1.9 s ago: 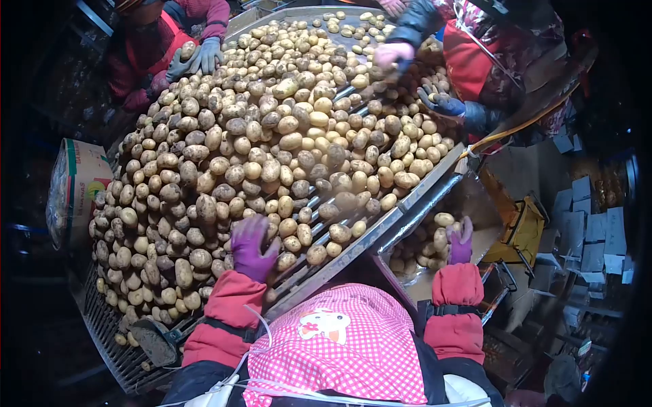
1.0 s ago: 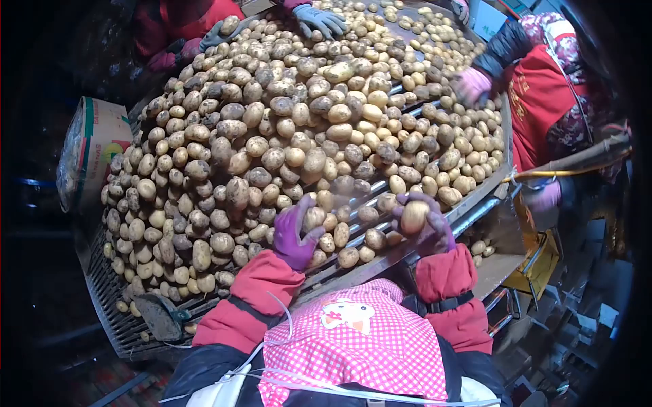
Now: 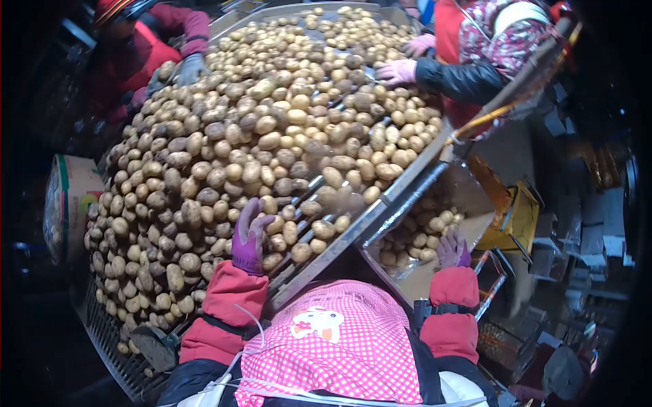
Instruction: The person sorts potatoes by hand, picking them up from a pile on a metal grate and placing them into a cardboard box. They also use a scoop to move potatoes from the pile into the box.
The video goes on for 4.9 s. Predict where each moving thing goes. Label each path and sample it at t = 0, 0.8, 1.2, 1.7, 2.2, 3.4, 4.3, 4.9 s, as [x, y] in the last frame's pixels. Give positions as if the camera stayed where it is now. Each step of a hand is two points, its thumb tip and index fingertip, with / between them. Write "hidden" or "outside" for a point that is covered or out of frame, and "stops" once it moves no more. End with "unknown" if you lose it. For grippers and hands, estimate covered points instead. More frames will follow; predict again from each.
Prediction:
small yellow potato: hidden [361, 148] [426, 187] hidden hidden hidden hidden hidden
round muddy potato: hidden hidden hidden hidden hidden hidden [350, 254] [395, 279]
left hand: [259, 220]/[256, 201] [244, 182]/[232, 159] [260, 185]/[257, 158] [297, 229]/[295, 204] [239, 249]/[223, 223] [218, 216]/[200, 192] [208, 177]/[193, 149] [265, 139]/[258, 135]
right hand: [459, 240]/[454, 227] [362, 160]/[364, 136] [419, 197]/[432, 176] [372, 203]/[377, 181] [300, 211]/[289, 190] [294, 223]/[293, 207] [359, 230]/[344, 229] [412, 259]/[396, 255]

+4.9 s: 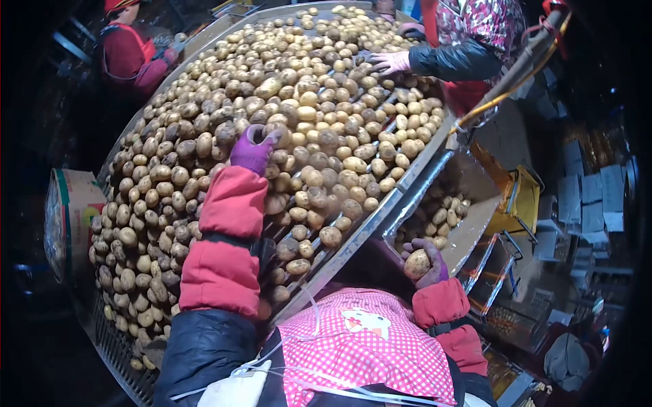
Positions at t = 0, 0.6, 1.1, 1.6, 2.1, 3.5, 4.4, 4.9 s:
round muddy potato: [417, 265] [485, 286] hidden hidden hidden hidden hidden hidden
brownish potato: [275, 135] [389, 226] hidden hidden hidden hidden hidden hidden
left hand: [281, 135]/[272, 131] [399, 229]/[400, 218] [252, 248]/[243, 234] [226, 238]/[213, 223] [254, 164]/[246, 139] [241, 176]/[229, 160] [405, 241]/[397, 206] [208, 292]/[185, 286]
right hand: [432, 243]/[415, 242] [499, 280]/[494, 274] [375, 214]/[371, 187] [333, 140]/[338, 126] [294, 152]/[289, 132] [307, 226]/[291, 208] [466, 218]/[465, 210] [295, 253]/[280, 235]

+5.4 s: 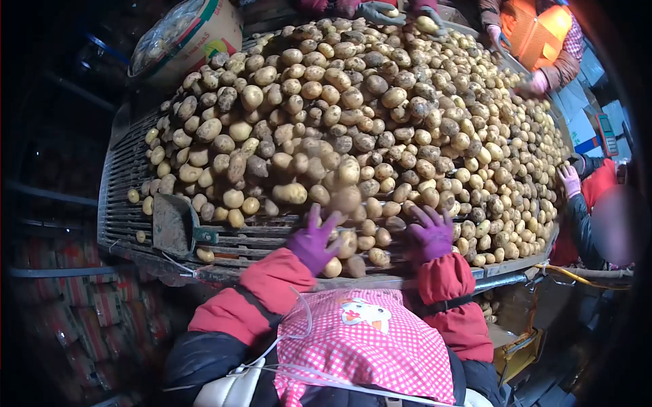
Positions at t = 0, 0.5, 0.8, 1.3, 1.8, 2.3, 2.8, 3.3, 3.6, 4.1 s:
smooth yellow potato: hidden hidden [352, 216] [352, 216] [352, 216] [352, 216] [352, 216] [364, 213] [369, 202] [473, 290]
oval yellow potato: hidden hidden hidden hidden hidden hidden hidden [398, 232] [426, 227] [490, 296]
long yellow potato: [290, 192] [290, 192] [290, 192] [290, 192] [290, 192] [300, 203] hidden hidden hidden [330, 219]
left hand: [337, 245]/[335, 216] [344, 193]/[340, 164] [357, 186]/[354, 153] [447, 265]/[457, 244] [434, 293]/[450, 273] [299, 230]/[292, 199] [344, 242]/[350, 208] [364, 220]/[373, 198] [362, 203]/[374, 182] [472, 284]/[478, 270]
right hand: [409, 243]/[408, 231] [461, 220]/[469, 206] [398, 198]/[394, 178] [472, 284]/[457, 252] [485, 334]/[488, 324] [380, 254]/[378, 228] [382, 261]/[389, 231] [394, 245]/[401, 219] [439, 228]/[421, 217] [494, 306]/[486, 283]

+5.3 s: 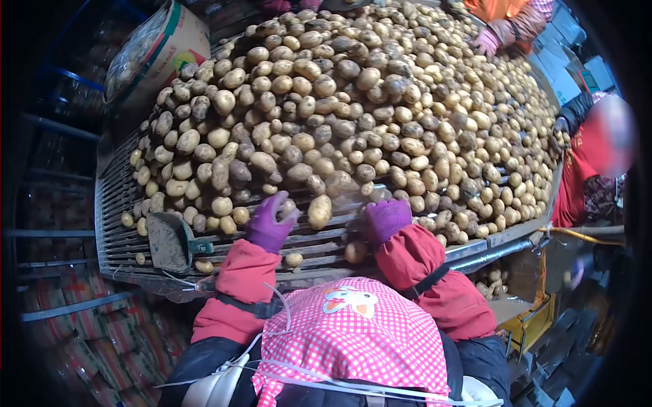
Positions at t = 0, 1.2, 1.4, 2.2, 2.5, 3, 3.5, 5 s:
long yellow potato: [320, 211] [345, 207] [395, 216] [484, 316] hidden hidden hidden hidden
small spotted potato: hidden [425, 264] [439, 284] [474, 336] [513, 357] [478, 366] hidden hidden
left hand: [296, 213]/[284, 192] [332, 188]/[338, 196] [378, 200]/[382, 204] [444, 247]/[450, 228] [443, 239]/[449, 226] [441, 243]/[446, 227] [324, 156]/[323, 131] [316, 152]/[317, 134]
right hand: [369, 223]/[378, 214] [425, 247]/[417, 220] [403, 244]/[409, 206] [489, 329]/[491, 315] [529, 360]/[525, 348] [488, 371]/[484, 366] [459, 218]/[472, 194] [465, 134]/[463, 112]

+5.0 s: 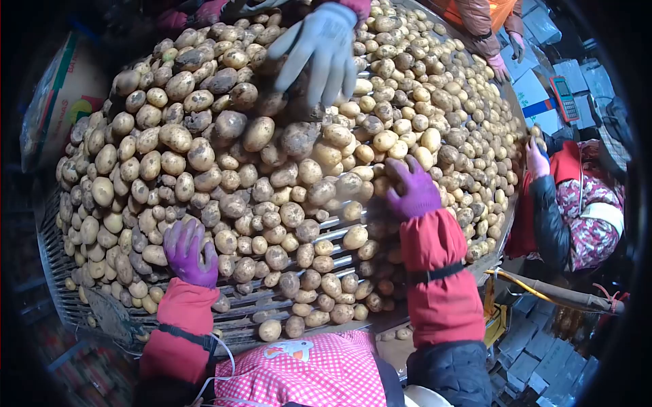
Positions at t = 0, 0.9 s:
right hand: [398, 192]/[399, 161] [425, 185]/[433, 175]

